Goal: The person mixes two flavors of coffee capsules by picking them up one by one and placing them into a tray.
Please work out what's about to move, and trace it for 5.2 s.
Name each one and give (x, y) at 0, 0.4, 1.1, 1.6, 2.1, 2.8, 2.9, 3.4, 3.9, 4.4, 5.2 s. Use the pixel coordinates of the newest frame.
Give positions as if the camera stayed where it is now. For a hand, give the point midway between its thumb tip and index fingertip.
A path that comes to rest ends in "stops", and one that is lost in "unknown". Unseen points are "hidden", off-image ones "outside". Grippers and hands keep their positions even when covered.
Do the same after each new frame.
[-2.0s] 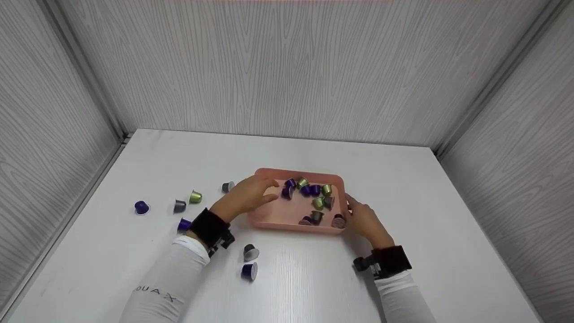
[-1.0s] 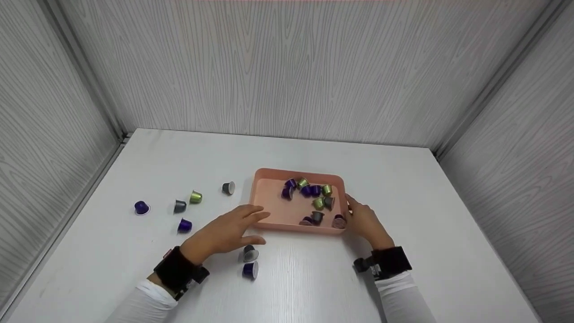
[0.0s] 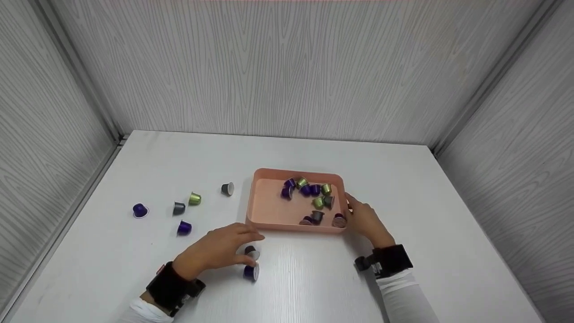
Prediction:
dark gray coffee capsule: (252, 252) (252, 252) (247, 253) (244, 254) (243, 252) (245, 246) (246, 246) (251, 241) (263, 230) (272, 219) (283, 189)
left hand: (256, 246) (254, 253) (250, 254) (241, 248) (238, 247) (245, 242) (246, 241) (252, 237) (263, 227) (272, 215) (287, 182)

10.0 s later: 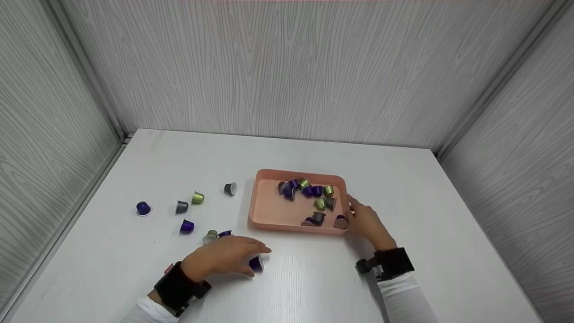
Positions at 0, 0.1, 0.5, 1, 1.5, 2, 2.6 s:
purple coffee capsule: (256, 264) (256, 263) (257, 262) (255, 259) (255, 257) (258, 252) (266, 237)
left hand: (259, 260) (257, 259) (256, 259) (256, 252) (257, 250) (259, 245) (264, 234)

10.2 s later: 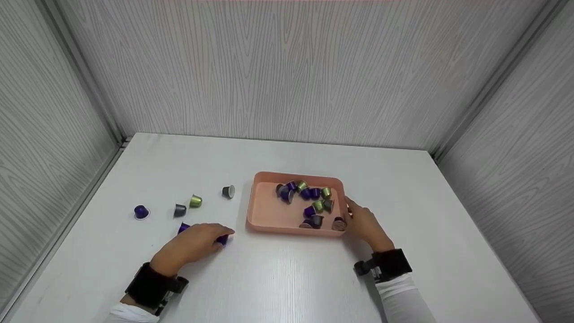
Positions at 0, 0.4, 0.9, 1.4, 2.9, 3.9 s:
purple coffee capsule: (222, 239) (222, 237) (227, 231) (239, 222) (280, 188) (278, 177)
left hand: (223, 235) (223, 233) (229, 228) (241, 219) (281, 185) (279, 173)

